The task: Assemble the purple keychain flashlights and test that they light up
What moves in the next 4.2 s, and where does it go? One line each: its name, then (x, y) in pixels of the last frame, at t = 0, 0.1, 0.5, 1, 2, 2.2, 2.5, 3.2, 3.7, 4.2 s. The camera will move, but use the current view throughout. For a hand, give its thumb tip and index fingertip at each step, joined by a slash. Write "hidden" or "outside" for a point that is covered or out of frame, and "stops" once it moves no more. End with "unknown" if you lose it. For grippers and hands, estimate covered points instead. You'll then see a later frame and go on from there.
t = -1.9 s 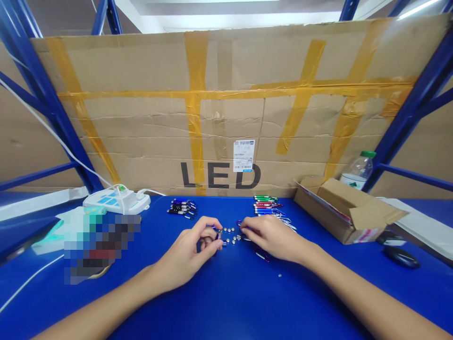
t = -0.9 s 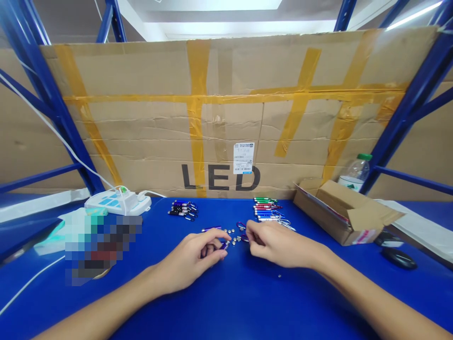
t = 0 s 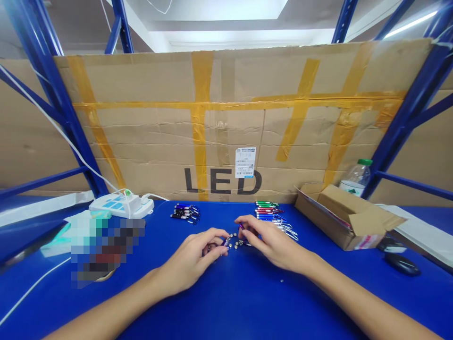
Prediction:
flashlight end cap with purple carabiner: (243, 231) (242, 232) (238, 232) (236, 232) (236, 241) (237, 242) (238, 243) (237, 242) (234, 239) (236, 243)
left hand: (226, 247)/(231, 239) (226, 247)/(230, 240) (227, 250)/(230, 242) (227, 249)/(227, 242) (228, 253)/(228, 246) (228, 254)/(229, 247) (229, 256)/(230, 248) (224, 247)/(226, 241) (222, 243)/(225, 239) (224, 247)/(228, 241)
right hand: (243, 232)/(235, 226) (243, 231)/(234, 226) (240, 236)/(232, 227) (239, 235)/(231, 230) (237, 244)/(229, 241) (237, 245)/(227, 240) (236, 246)/(228, 241) (237, 245)/(228, 241) (240, 246)/(228, 235) (240, 243)/(234, 245)

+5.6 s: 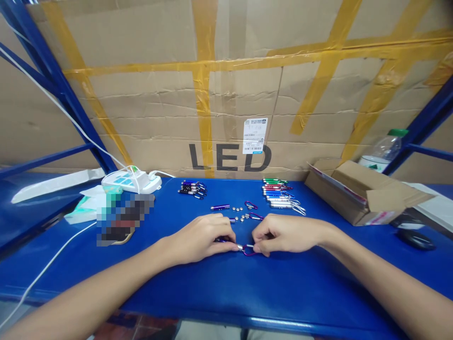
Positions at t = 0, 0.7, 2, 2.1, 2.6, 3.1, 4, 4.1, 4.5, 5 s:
purple flashlight body: (226, 242) (231, 242) (229, 247) (229, 247) (229, 251) stops
purple flashlight body: (232, 221) (232, 221) (232, 221) (232, 221) (230, 222) (225, 221) (226, 215) (226, 215) (227, 218) (223, 210)
left hand: (237, 250)/(234, 246) (238, 246)/(234, 243) (236, 253)/(236, 248) (235, 253)/(236, 248) (234, 233)/(233, 232) (226, 224)/(229, 219) (227, 221)/(230, 216) (227, 221)/(230, 216) (227, 223)/(231, 218) (223, 216)/(225, 212)
right hand: (254, 250)/(269, 260) (255, 246)/(273, 246) (247, 210)/(243, 209) (247, 210)/(242, 208) (243, 219)/(230, 210) (243, 221)/(228, 211) (241, 224)/(233, 221) (240, 225)/(233, 222) (240, 229)/(235, 225) (246, 225)/(235, 217)

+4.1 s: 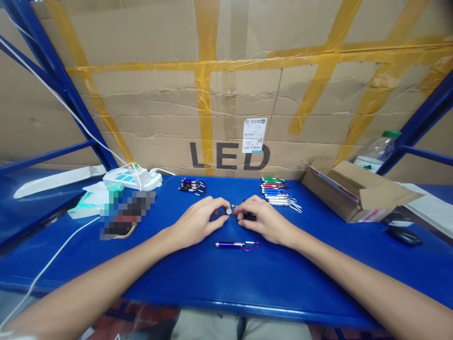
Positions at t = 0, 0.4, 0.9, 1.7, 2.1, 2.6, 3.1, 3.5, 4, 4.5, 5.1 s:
right hand: (239, 221)/(233, 218) (239, 224)/(235, 221) (244, 221)/(234, 213) (242, 217)/(234, 215) (243, 219)/(234, 214) (243, 225)/(237, 218) (245, 217)/(237, 213) (247, 218)/(239, 214) (246, 208)/(238, 202) stops

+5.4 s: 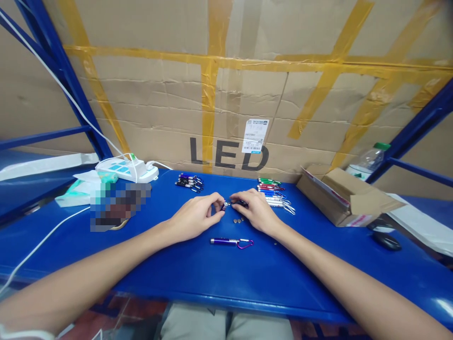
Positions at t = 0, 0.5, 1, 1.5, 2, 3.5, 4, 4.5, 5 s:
purple flashlight body: (222, 206) (221, 205) (222, 205) (222, 206) (223, 206) (226, 211) (227, 214) (227, 212) (225, 208)
left hand: (223, 213)/(224, 208) (225, 212)/(224, 207) (223, 212)/(223, 208) (223, 212)/(223, 208) (223, 213)/(223, 208) (229, 217)/(229, 211) (230, 219)/(232, 216) (229, 216)/(231, 211) (226, 212)/(230, 207)
right hand: (234, 204)/(229, 201) (235, 206)/(228, 200) (232, 207)/(227, 200) (232, 206)/(224, 199) (233, 207)/(224, 199) (245, 217)/(230, 198) (236, 213)/(227, 192) (237, 212)/(228, 194) (244, 206)/(233, 192)

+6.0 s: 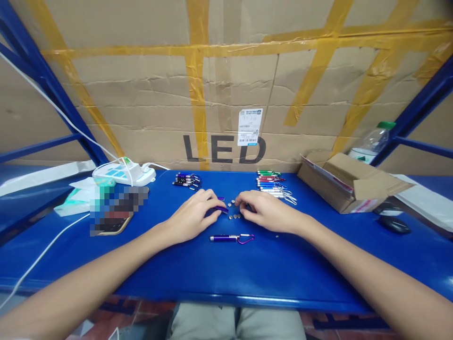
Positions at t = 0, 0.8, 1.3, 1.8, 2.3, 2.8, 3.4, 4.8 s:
purple flashlight body: (220, 210) (213, 192) (213, 192) (214, 193) (214, 191) (216, 191) (210, 189) (211, 189)
left hand: (221, 211)/(227, 209) (215, 196)/(217, 193) (217, 196)/(216, 194) (218, 198)/(217, 194) (216, 195)/(217, 193) (218, 197)/(218, 194) (214, 194)/(214, 190) (215, 196)/(215, 190)
right hand: (243, 210)/(236, 210) (233, 221)/(225, 216) (229, 226)/(225, 220) (242, 212)/(231, 210) (242, 212)/(232, 209) (244, 205)/(238, 206) (247, 200)/(244, 201) (246, 217)/(240, 212)

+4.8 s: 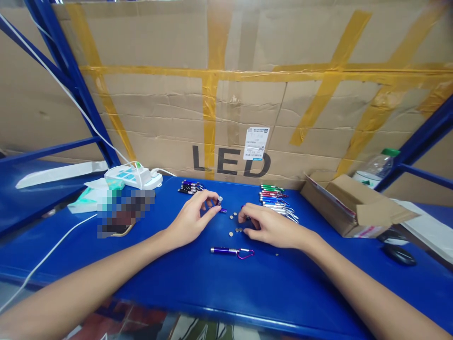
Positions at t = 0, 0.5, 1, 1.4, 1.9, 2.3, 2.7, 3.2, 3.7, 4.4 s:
purple flashlight body: (216, 200) (217, 201) (219, 202) (220, 203) (219, 202) (219, 203) (222, 212) (225, 217) (227, 221) (227, 223)
left hand: (219, 207)/(219, 201) (220, 208)/(221, 203) (221, 209)/(222, 205) (222, 210)/(222, 206) (221, 208)/(222, 204) (222, 209)/(223, 204) (227, 219)/(228, 214) (228, 224)/(231, 219) (231, 227)/(235, 223) (233, 229)/(235, 226)
right hand: (248, 230)/(242, 226) (244, 231)/(241, 231) (244, 231)/(241, 232) (243, 230)/(241, 232) (242, 230)/(240, 232) (243, 230)/(240, 232) (245, 232)/(239, 226) (244, 229)/(238, 225) (235, 222)/(229, 204) (234, 221)/(224, 205)

